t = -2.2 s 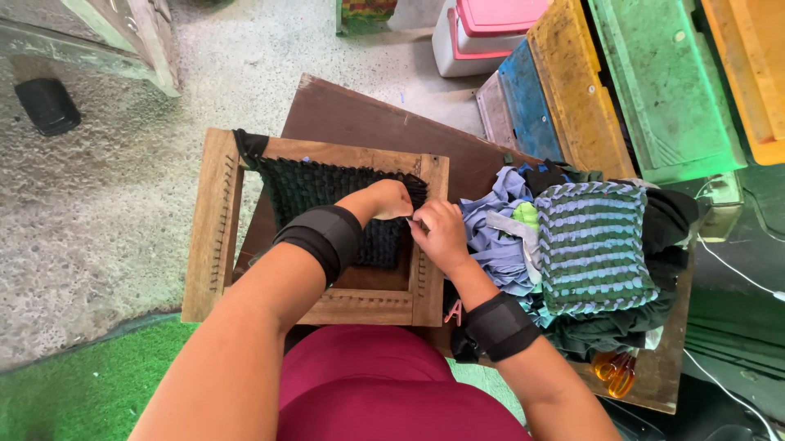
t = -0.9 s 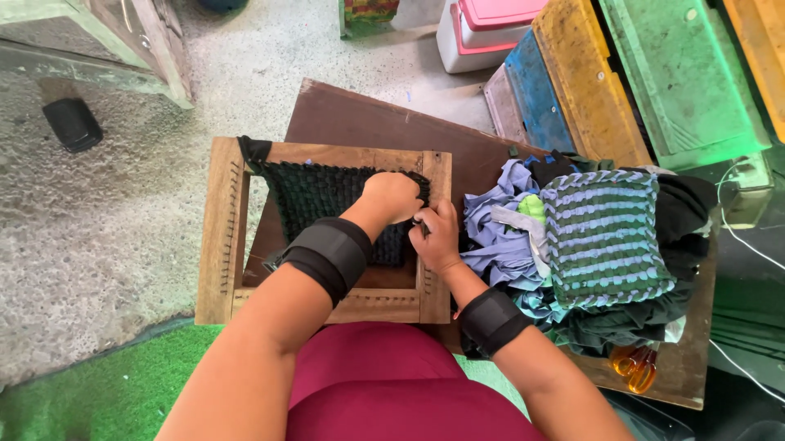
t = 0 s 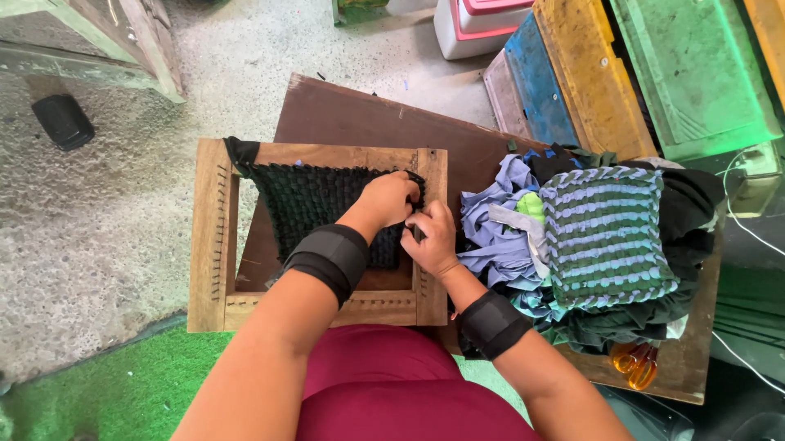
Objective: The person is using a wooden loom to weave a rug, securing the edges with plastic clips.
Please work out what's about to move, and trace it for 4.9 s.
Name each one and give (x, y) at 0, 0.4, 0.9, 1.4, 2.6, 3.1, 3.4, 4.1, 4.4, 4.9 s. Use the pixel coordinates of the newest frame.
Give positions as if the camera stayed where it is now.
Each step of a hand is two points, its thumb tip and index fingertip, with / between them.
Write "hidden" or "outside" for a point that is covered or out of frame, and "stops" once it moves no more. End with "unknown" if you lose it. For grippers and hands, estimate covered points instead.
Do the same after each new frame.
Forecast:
dark green and black woven rug: (329, 208) (327, 204) (324, 206) (323, 204) (322, 178) (367, 222) (367, 224) (321, 191) (318, 180) (305, 174)
left hand: (411, 206)/(415, 199) (423, 179)/(410, 187) (422, 175)/(411, 187) (421, 178)/(407, 190) (409, 196)/(417, 197) (409, 187)/(415, 195) (407, 188)/(413, 195) (406, 194)/(414, 196) (400, 196)/(409, 193) (397, 179)/(396, 181)
right hand: (404, 230)/(411, 224) (388, 262)/(402, 221) (387, 255)/(402, 220) (388, 258)/(400, 220) (406, 234)/(406, 221) (406, 234)/(406, 222) (406, 235)/(406, 223) (404, 232)/(407, 222) (404, 209)/(402, 209) (405, 195)/(402, 194)

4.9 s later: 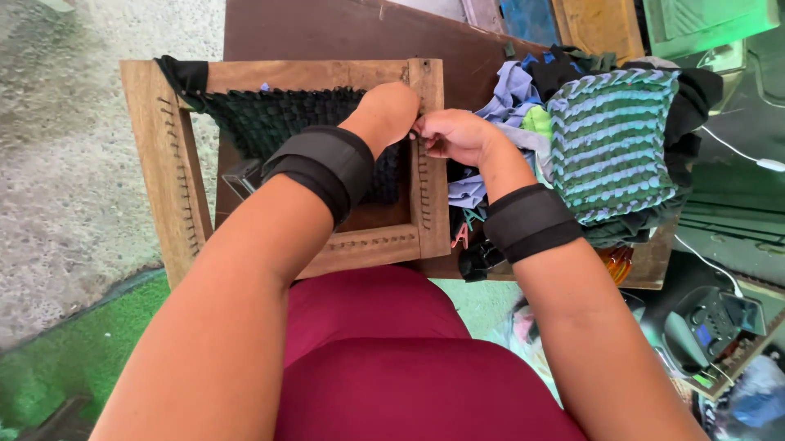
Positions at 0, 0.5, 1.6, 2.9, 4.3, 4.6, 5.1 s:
dark green and black woven rug: (300, 116) (284, 117) (273, 110) (290, 113) (307, 124) (306, 123) (310, 130)
left hand: (407, 115)/(405, 116) (402, 108)/(402, 111) (399, 104)/(402, 100) (400, 109)/(401, 108) (407, 129)/(399, 136) (400, 125)/(396, 129) (400, 127)/(398, 125)
right hand: (423, 133)/(419, 133) (423, 128)/(415, 125) (414, 164)/(398, 151) (417, 161)/(403, 147) (413, 128)/(418, 126) (403, 138)/(412, 124) (407, 138)/(416, 138)

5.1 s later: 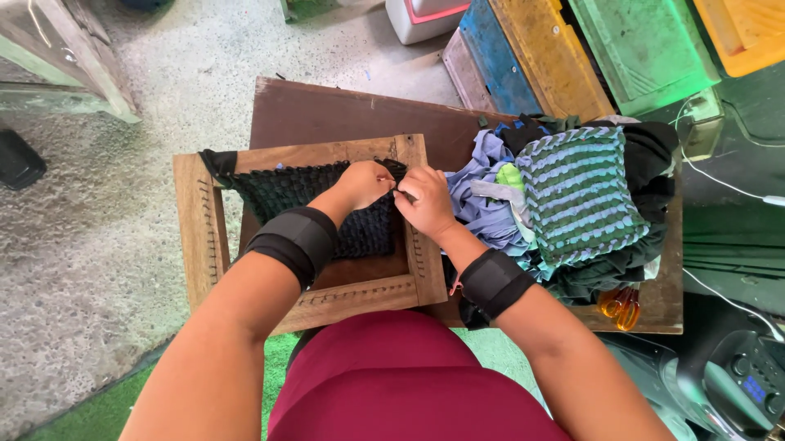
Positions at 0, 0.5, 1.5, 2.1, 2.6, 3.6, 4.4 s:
right hand: (394, 194)/(402, 195) (394, 205)/(396, 196) (392, 214)/(397, 205) (401, 196)/(403, 187) (399, 189)/(402, 184) (397, 205)/(400, 199) (395, 208)/(399, 203)

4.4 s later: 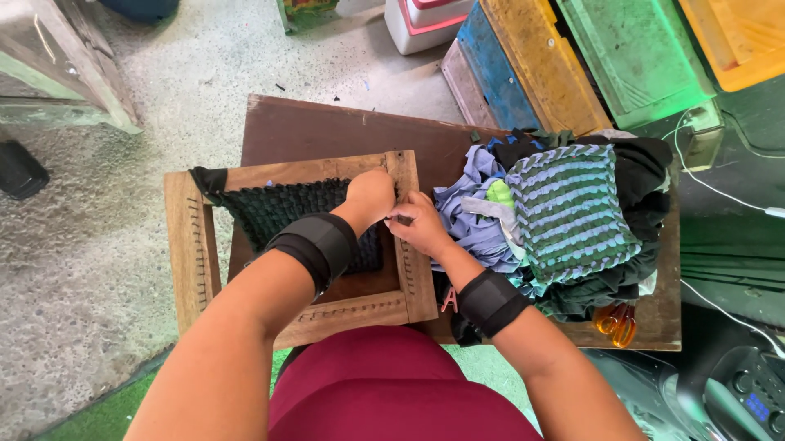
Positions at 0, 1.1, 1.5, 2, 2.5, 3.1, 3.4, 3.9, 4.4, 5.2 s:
dark green and black woven rug: (307, 203) (300, 192) (299, 195) (305, 200) (305, 200) (304, 205) (307, 203) (310, 197) (293, 195) (292, 198)
right hand: (387, 223)/(391, 218) (388, 220)/(390, 213) (389, 217)/(392, 210) (392, 201)/(397, 194) (384, 207)/(394, 200) (392, 202)/(393, 197) (394, 214)/(393, 205) stops

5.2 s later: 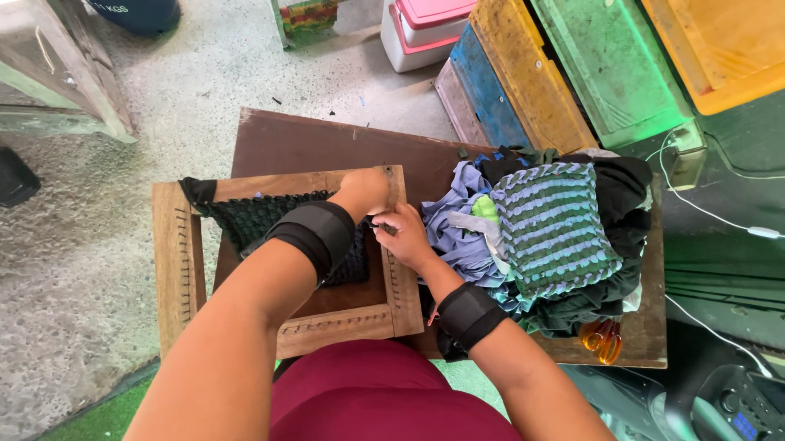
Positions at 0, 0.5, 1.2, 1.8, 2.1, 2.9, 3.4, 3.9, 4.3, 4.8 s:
left hand: (378, 205)/(374, 195) (377, 210)/(379, 207) (378, 206)/(376, 206) (378, 205)/(367, 206) (374, 198)/(368, 202) (372, 204)/(374, 200) (368, 204)/(370, 198) (383, 192)/(383, 182) stops
right hand: (377, 231)/(376, 222) (379, 227)/(380, 220) (373, 206)/(379, 202) (372, 215)/(377, 211) (372, 213)/(377, 208) (379, 205)/(384, 201) (380, 207)/(382, 202) (379, 214)/(382, 205) (380, 213)/(383, 205) (385, 215)/(388, 206)

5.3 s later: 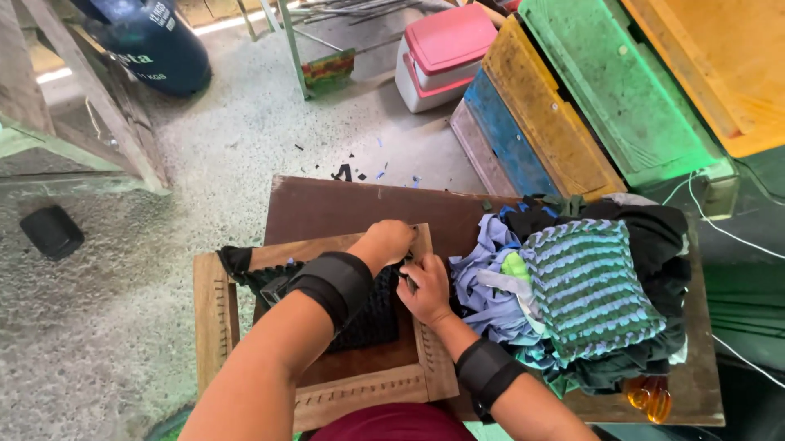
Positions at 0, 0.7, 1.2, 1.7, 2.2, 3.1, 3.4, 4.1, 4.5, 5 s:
dark green and black woven rug: (365, 321) (369, 310) (371, 309) (365, 316) (285, 271) (305, 265) (305, 270) (302, 276) (305, 280) (328, 295)
left hand: (404, 247)/(407, 243) (403, 249)/(407, 240) (402, 254)/(405, 242) (410, 259)/(408, 254) (408, 267)/(404, 260) (394, 257)/(395, 250) (394, 257)/(390, 251) (383, 247)/(379, 253) (383, 247)/(377, 251) (295, 243)/(295, 234)
right hand: (402, 279)/(404, 271) (401, 276)/(405, 268) (402, 278)/(405, 269) (402, 277)/(403, 268) (396, 276)/(395, 270) (402, 260)/(406, 255) (396, 252)/(401, 248) (393, 260)/(393, 256) (392, 265)/(392, 259) (396, 267)/(401, 257)

